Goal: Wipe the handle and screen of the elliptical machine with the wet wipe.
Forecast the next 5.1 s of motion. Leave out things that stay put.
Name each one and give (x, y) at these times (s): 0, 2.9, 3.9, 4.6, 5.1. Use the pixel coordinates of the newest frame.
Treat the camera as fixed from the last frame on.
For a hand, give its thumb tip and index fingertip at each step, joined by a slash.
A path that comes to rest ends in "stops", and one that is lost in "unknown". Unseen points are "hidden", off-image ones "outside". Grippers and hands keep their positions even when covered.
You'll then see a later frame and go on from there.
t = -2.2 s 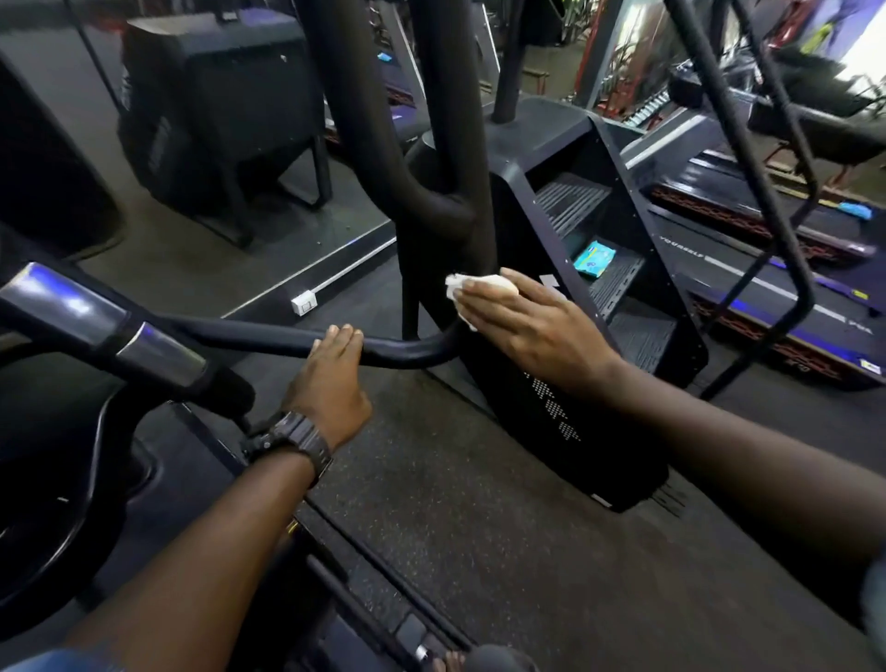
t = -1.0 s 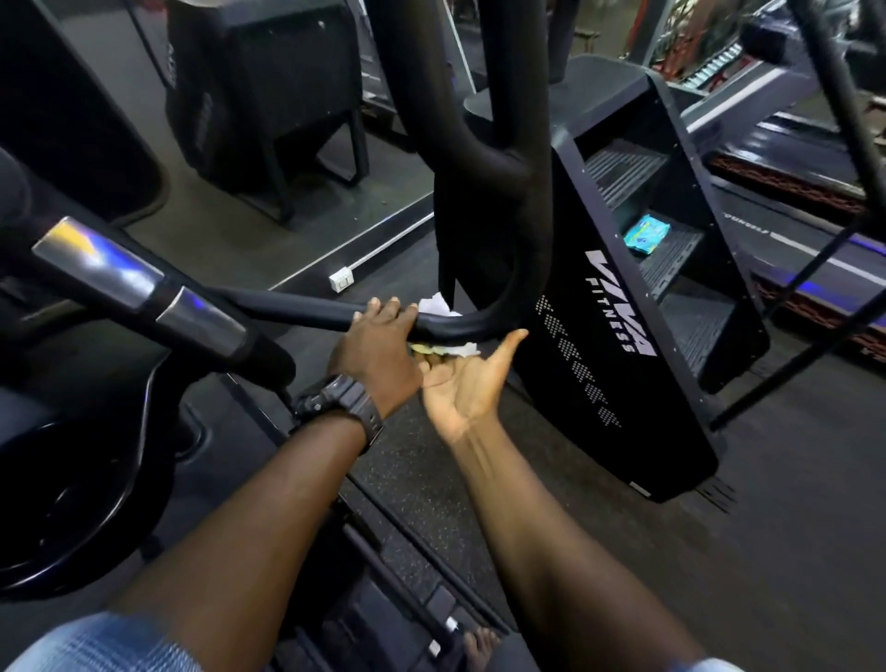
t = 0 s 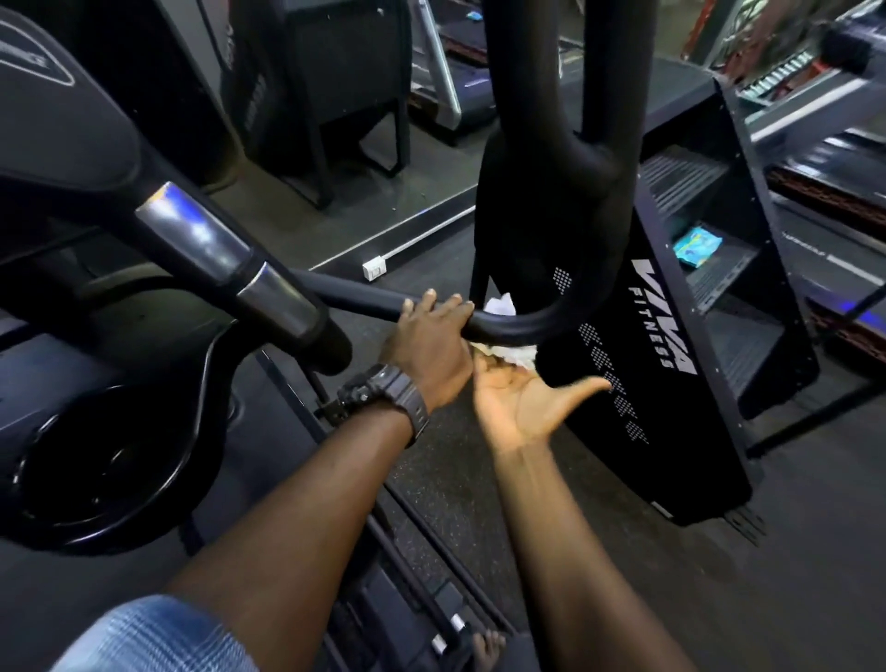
white wet wipe: (505, 349) (385, 303) (620, 223) (611, 274) (617, 248)
left hand: (457, 331)/(470, 291) (371, 337)/(342, 291) (587, 346)/(608, 284) (557, 216)/(588, 186) (514, 190)/(543, 168)
right hand: (592, 355)/(482, 299) (373, 307)/(390, 297) (625, 301)/(605, 237) (616, 257)/(594, 236) (634, 214)/(603, 198)

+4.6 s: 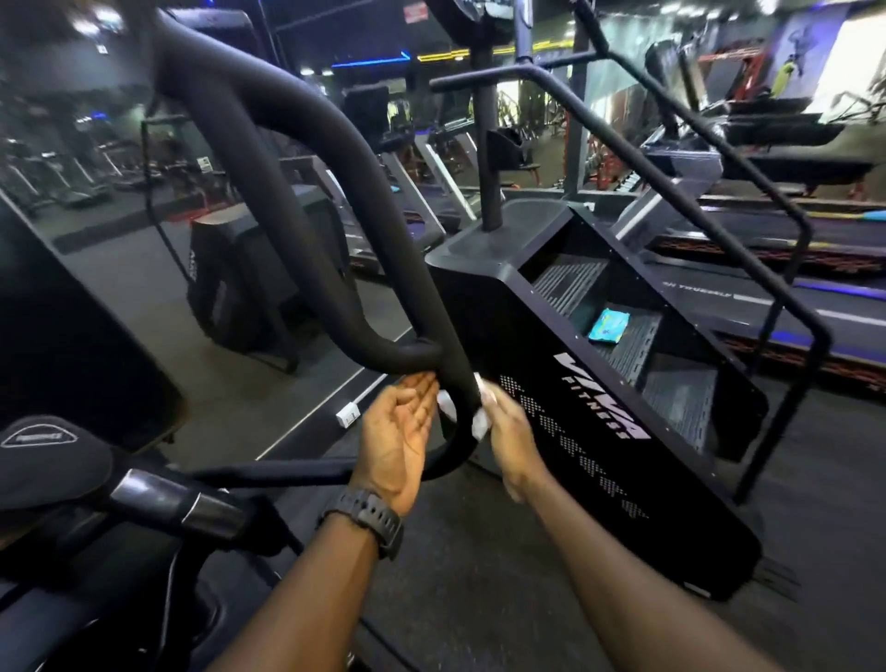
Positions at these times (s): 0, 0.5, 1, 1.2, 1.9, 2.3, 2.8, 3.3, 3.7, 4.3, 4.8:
white wet wipe: (476, 409) (473, 390) (448, 336) (465, 360) (411, 365) (12, 431) (98, 453) (55, 482) (79, 459) (138, 503) (129, 490)
left hand: (408, 392)/(429, 364) (374, 385)/(397, 359) (357, 362)/(373, 342) (362, 370)/(379, 344) (320, 362)/(338, 351) outside outside/(2, 464) outside/(68, 464) (6, 510)/(82, 463) (53, 509)/(111, 472) (67, 520)/(127, 491)
right hand: (477, 395)/(454, 387) (474, 366)/(453, 359) (452, 332)/(448, 307) (453, 357)/(451, 345) (403, 347)/(399, 338) (26, 514)/outside (136, 507)/(72, 450) (68, 546)/(27, 474) (51, 493)/(80, 415) (97, 531)/(138, 428) (104, 522)/(129, 455)

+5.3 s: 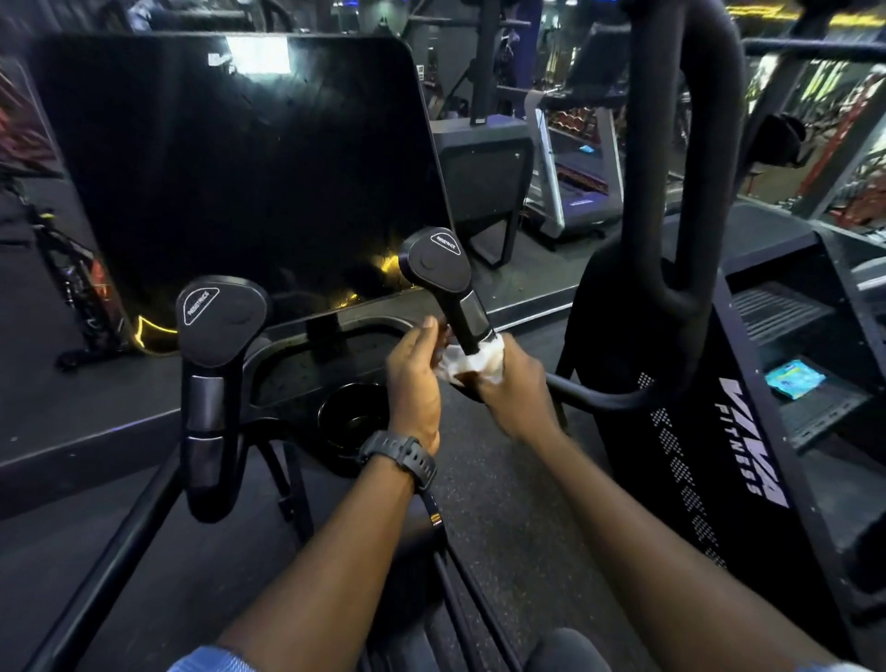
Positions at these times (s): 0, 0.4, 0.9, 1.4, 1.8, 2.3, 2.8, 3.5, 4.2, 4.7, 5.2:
white wet wipe: (473, 362) (458, 319) (444, 316) (487, 376) (475, 401) (483, 404) (497, 399) (498, 399) (410, 334) (368, 355) (393, 345)
left hand: (428, 321)/(456, 323) (402, 307)/(435, 307) (367, 310)/(437, 307) (461, 334)/(493, 348) (456, 320)/(488, 336) (485, 351)/(508, 361) (479, 378)/(500, 391) (437, 397)/(437, 387) (374, 421)/(352, 392) (392, 416)/(345, 375) (401, 417)/(354, 368)
right hand: (456, 371)/(478, 356) (438, 322)/(436, 319) (448, 312)/(434, 310) (464, 378)/(479, 357) (457, 394)/(463, 384) (451, 377)/(447, 377) (454, 383)/(458, 382) (482, 408)/(490, 369) (383, 355)/(409, 333) (364, 382)/(370, 359) (384, 366)/(388, 350)

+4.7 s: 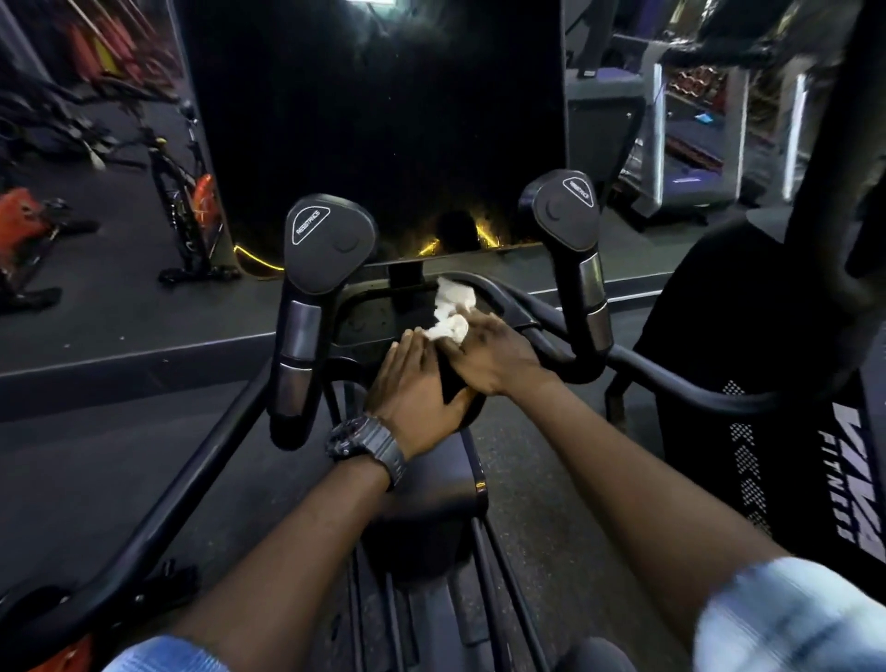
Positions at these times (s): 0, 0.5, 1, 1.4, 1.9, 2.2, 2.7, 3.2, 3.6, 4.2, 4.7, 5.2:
white wet wipe: (451, 310) (479, 305) (444, 296) (430, 305) (460, 307) (424, 307) (412, 316) (360, 299) (340, 307) (372, 298) (398, 290) (423, 285)
left hand: (470, 379)/(426, 328) (480, 382)/(436, 322) (487, 392)/(447, 329) (488, 396)/(438, 313) (489, 398)/(427, 308) (490, 397)/(438, 331) (408, 360)/(350, 335) (384, 361)/(332, 332) (387, 359)/(319, 324) (395, 353)/(315, 315) (409, 353)/(332, 311) (427, 348)/(410, 315)
right hand: (444, 338)/(452, 316) (469, 325)/(471, 310) (441, 323)/(445, 314) (457, 336)/(451, 325) (472, 319)/(477, 318) (436, 327)/(445, 339) (420, 313)/(420, 310) (371, 304)/(365, 303) (348, 315)/(341, 315) (334, 329)/(321, 334) (392, 309)/(394, 295) (411, 309)/(410, 292)

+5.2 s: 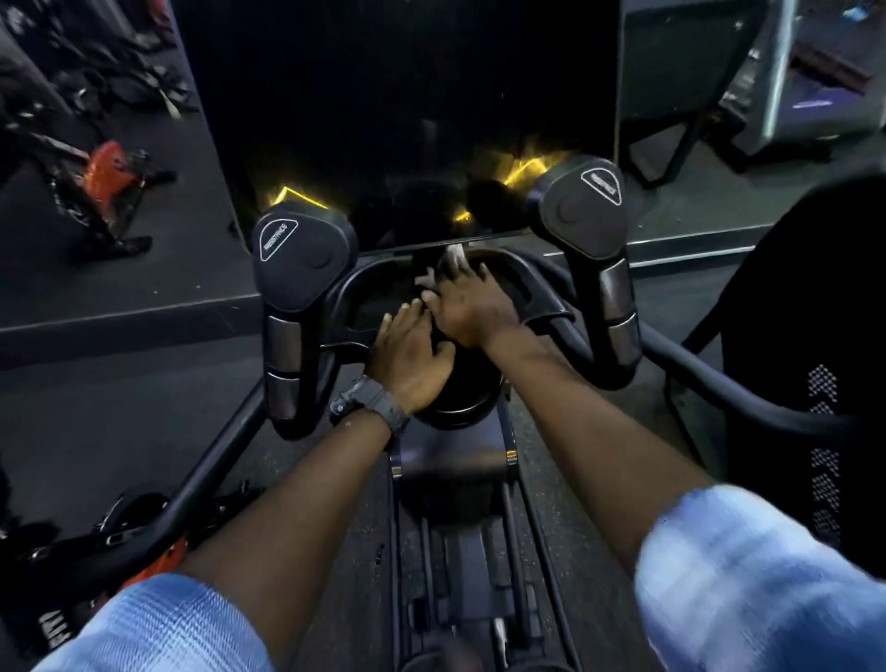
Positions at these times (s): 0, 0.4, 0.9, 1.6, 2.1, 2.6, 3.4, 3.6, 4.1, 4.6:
white wet wipe: (446, 266) (496, 285) (501, 286) (338, 329) (419, 304) (538, 345) (514, 383) (497, 400) (433, 400) (409, 322)
left hand: (441, 339)/(428, 300) (427, 336)/(433, 306) (429, 342)/(433, 316) (345, 322)/(330, 319) (388, 338)/(375, 327) (436, 348)/(418, 325) (409, 365)/(417, 349) (388, 366)/(411, 355) (377, 362)/(394, 343) (375, 350)/(372, 324)
right hand: (430, 293)/(433, 272) (491, 315)/(496, 282) (492, 320)/(504, 278) (363, 387)/(341, 351) (409, 354)/(428, 306) (506, 334)/(521, 327) (446, 423)/(511, 381) (410, 471)/(485, 406) (429, 473)/(414, 412) (388, 402)/(408, 326)

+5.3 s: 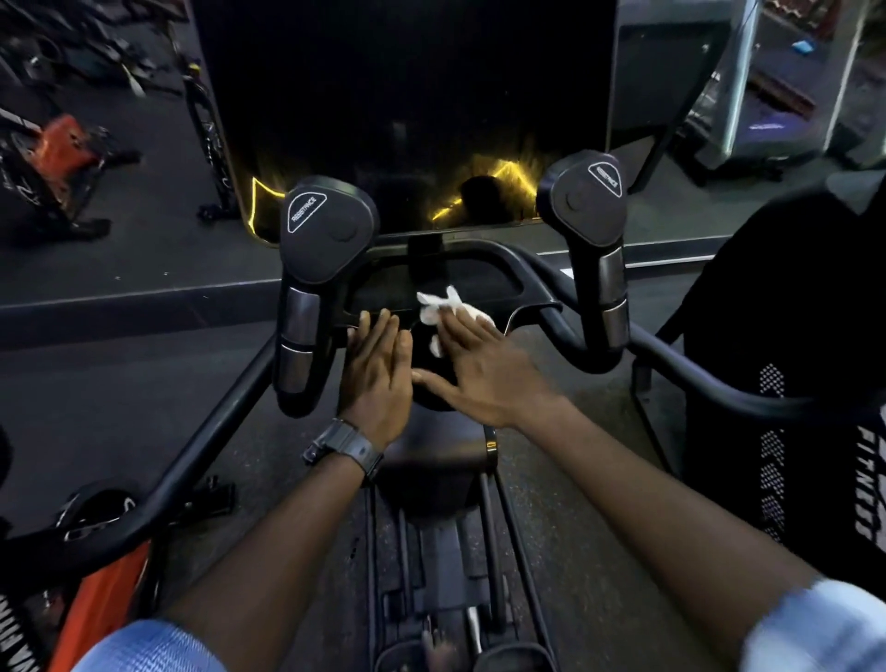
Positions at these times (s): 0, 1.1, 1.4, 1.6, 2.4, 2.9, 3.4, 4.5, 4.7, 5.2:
white wet wipe: (450, 309) (284, 206) (284, 188) (275, 242) (333, 136) (377, 189) (354, 279) (314, 410) (338, 394) (329, 402)
left hand: (399, 339)/(392, 319) (235, 256)/(262, 237) (223, 247)/(271, 223) (209, 248)/(291, 259) (156, 257)/(264, 240) (165, 255)/(273, 244) (138, 317)/(263, 287) (135, 373)/(263, 330) (146, 360)/(262, 328) (167, 385)/(273, 356)
right hand: (421, 371)/(445, 312) (334, 270)/(315, 210) (353, 261)/(319, 198) (348, 306)/(300, 250) (361, 158)/(330, 150) (396, 184)/(333, 173) (358, 264)/(277, 268) (267, 453)/(260, 382) (331, 401)/(298, 342) (297, 433)/(273, 445)

